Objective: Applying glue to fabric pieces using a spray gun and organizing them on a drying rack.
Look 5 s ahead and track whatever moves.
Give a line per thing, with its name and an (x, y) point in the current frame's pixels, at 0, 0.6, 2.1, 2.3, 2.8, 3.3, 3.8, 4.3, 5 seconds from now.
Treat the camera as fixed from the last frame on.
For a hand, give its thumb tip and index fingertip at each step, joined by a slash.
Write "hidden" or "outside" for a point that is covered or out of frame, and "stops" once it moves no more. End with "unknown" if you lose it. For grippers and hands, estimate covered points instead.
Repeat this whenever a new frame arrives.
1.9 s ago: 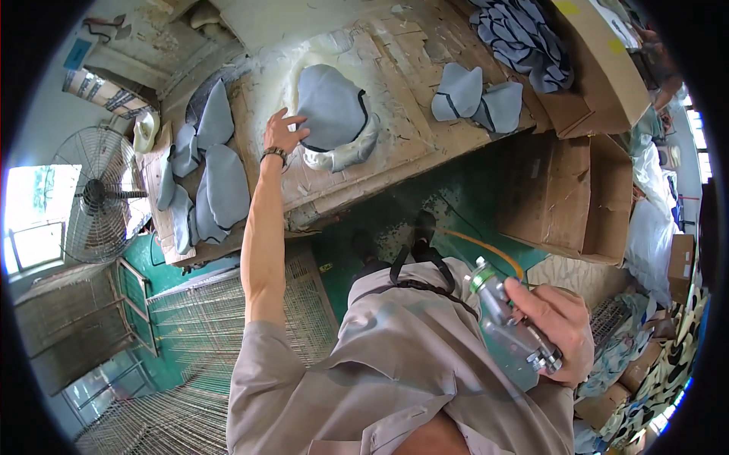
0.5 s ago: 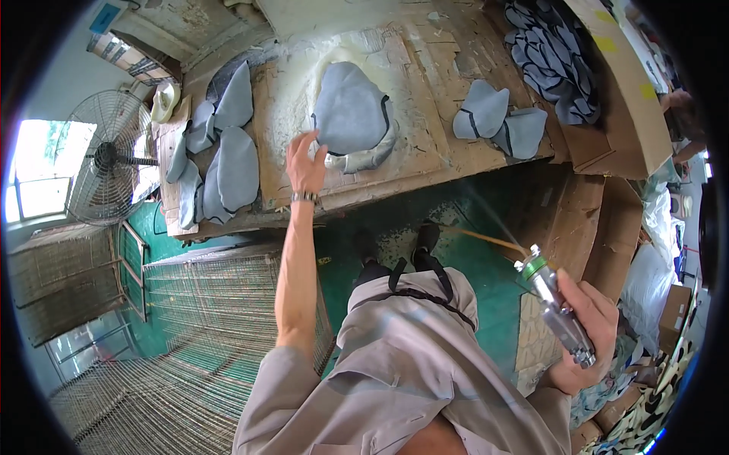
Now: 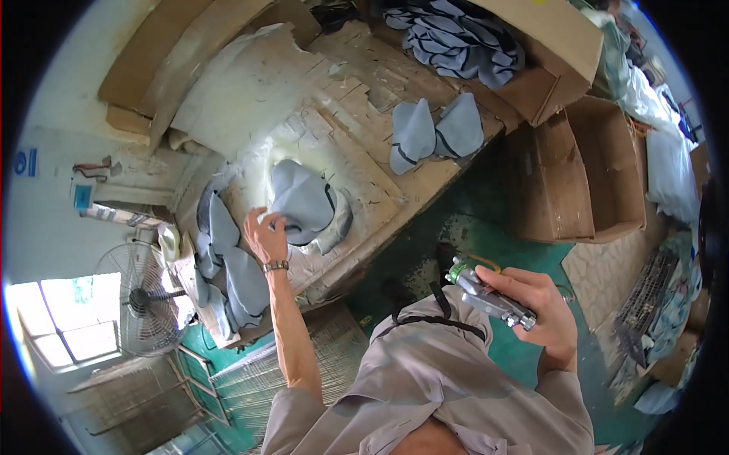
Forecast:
metal spray gun with green collar: (492, 297) (509, 297) (275, 421) (282, 432) (329, 431) (428, 372) (469, 309) (427, 333) (482, 311)
grey fabric piece with black trim: (301, 198) (384, 145) (385, 153) stops
left hand: (283, 221)/(278, 216) (387, 187)/(370, 168) (362, 332)/(363, 328) (365, 334)/(366, 331) (333, 301)/(332, 296) (296, 233)/(286, 223) (297, 237)/(284, 229) (287, 282)/(278, 276) (299, 239)/(287, 228)
right hand: (502, 318)/(482, 268) (514, 319)/(505, 266) (291, 429)/(253, 401) (296, 440)/(262, 413) (345, 438)/(311, 408) (434, 392)/(418, 346) (477, 329)/(459, 268) (439, 343)/(411, 292) (488, 329)/(478, 284)

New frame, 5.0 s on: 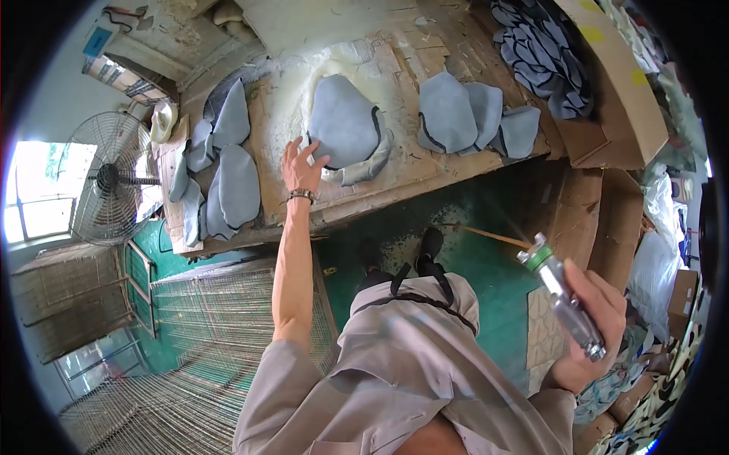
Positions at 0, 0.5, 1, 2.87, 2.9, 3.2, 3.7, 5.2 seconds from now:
metal spray gun with green collar: (564, 298) (556, 314) (581, 291) (469, 330) (462, 331) (368, 329) (260, 378) (571, 261)
grey fabric piece with black trim: (343, 121) (346, 116) (387, 36) (424, 80) stops
left hand: (324, 160)/(316, 143) (320, 133)/(313, 126) (368, 27)/(366, 17) (341, 272)/(341, 268) (336, 275)/(336, 271) (334, 280)/(337, 276) (337, 279)/(338, 275) (347, 275)/(348, 272)
right hand: (564, 316)/(567, 272) (556, 331)/(558, 283) (580, 315)/(587, 265) (480, 336)/(488, 283) (473, 338)/(481, 284) (371, 348)/(373, 284) (271, 388)/(247, 345) (571, 279)/(574, 224)

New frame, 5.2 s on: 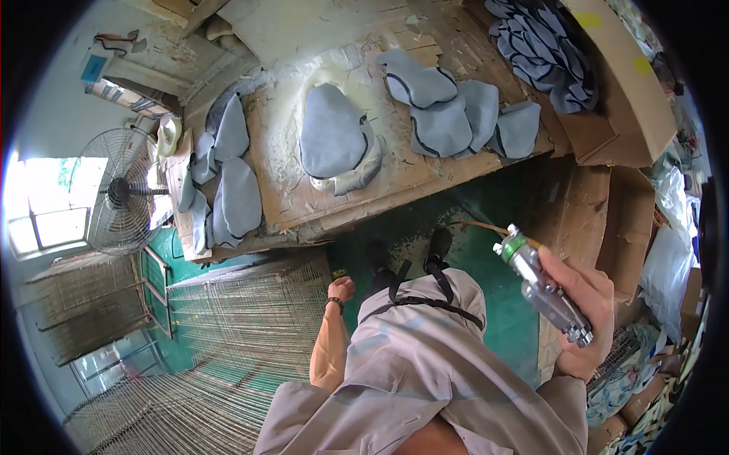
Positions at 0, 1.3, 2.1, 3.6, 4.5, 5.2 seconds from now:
metal spray gun with green collar: (543, 287) (549, 297) (574, 261) (536, 307) (249, 371) (275, 404)
grey fabric piece with black trim: (331, 131) (331, 131) (337, 111) (455, 64) stops
left hand: (349, 279)/(350, 276) (316, 171)/(304, 153) (307, 114)/(301, 106) (363, 314)/(366, 315) (336, 276)/(339, 273) (335, 281)/(337, 277)
right hand: (542, 307)/(549, 245) (539, 330)/(541, 272) (581, 306)/(570, 228) (541, 325)/(536, 262) (269, 381)/(226, 339) (291, 417)/(260, 380)

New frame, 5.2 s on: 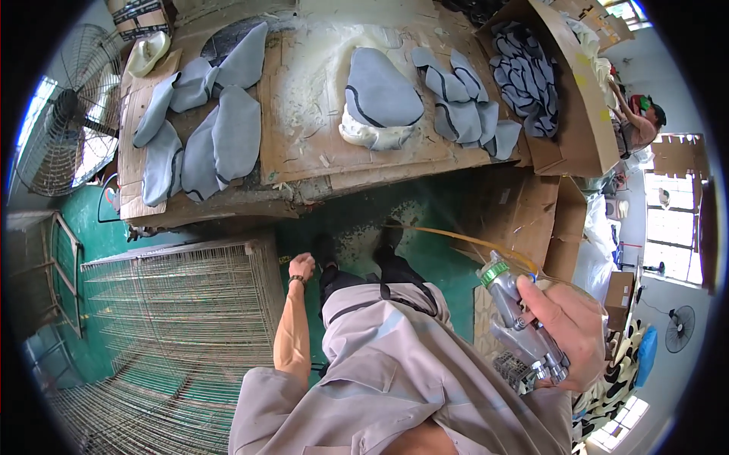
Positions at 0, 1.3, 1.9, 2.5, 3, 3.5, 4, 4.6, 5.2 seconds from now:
metal spray gun with green collar: (522, 318) (590, 209) (579, 206) (581, 212) (589, 220) (588, 226) (590, 229) (566, 241) (561, 215)
grey fabric piece with black trim: (382, 89) (382, 89) (382, 89) (382, 89) (382, 89) (382, 89) (388, 85) (504, 38) (494, 84)
left hand: (311, 257)/(311, 254) (348, 115)/(339, 102) (343, 166)/(338, 152) (325, 291)/(328, 288) (331, 182)/(325, 176) (362, 109)/(359, 100) (368, 96)/(365, 87) (511, 38)/(507, 29) (480, 191)/(478, 185)
right hand: (523, 335)/(531, 275) (592, 214)/(596, 182) (584, 212)/(586, 168) (590, 229)/(581, 190) (592, 229)/(602, 186) (598, 230)/(592, 204) (595, 240)/(599, 202) (565, 255)/(570, 224) (561, 225)/(567, 198)

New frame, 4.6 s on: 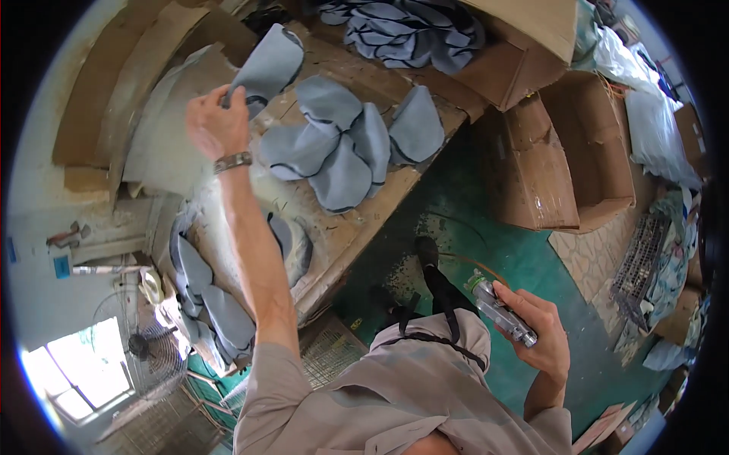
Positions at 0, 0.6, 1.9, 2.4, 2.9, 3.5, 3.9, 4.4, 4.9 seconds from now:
metal spray gun with green collar: (501, 311) (471, 281) (210, 319) (236, 261) stops
grey fabric piece with black trim: (269, 65) (359, 73) (359, 73) hidden hidden hidden hidden hidden hidden
wire drying rack with hinged shelves: (251, 404) (251, 404) (251, 404) (251, 404) outside outside outside outside (308, 454)
left hand: (243, 93)/(231, 92) (405, 245)/(406, 233) (361, 391)/(363, 388) outside outside outside outside (372, 440)/(373, 442) (327, 408)/(329, 418)
right hand: (510, 328)/(498, 285) (476, 299)/(464, 253) (216, 332)/(201, 304) (244, 281)/(226, 271) (278, 359)/(263, 357) (308, 372)/(294, 370) (345, 332)/(332, 320) (329, 366)/(324, 356) (303, 375)/(301, 368)

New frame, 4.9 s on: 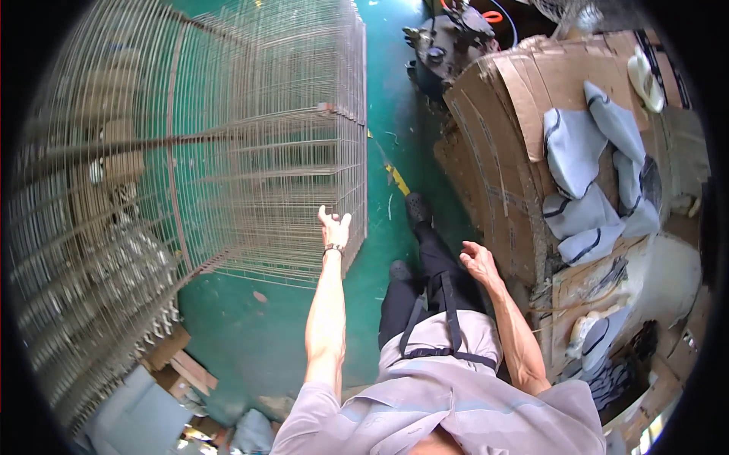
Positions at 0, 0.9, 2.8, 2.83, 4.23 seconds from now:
wire drying rack with hinged shelves: (216, 148) (177, 165) (231, 183) (229, 186) (277, 197)
left hand: (350, 217)/(321, 205) (298, 237)/(271, 229) (325, 223)/(309, 230) (322, 226)/(307, 232) (359, 285)/(337, 290)
right hand: (464, 255)/(466, 241) (443, 242)/(447, 225) (338, 102)/(350, 91) (336, 107)/(347, 98) (374, 193)/(382, 177)

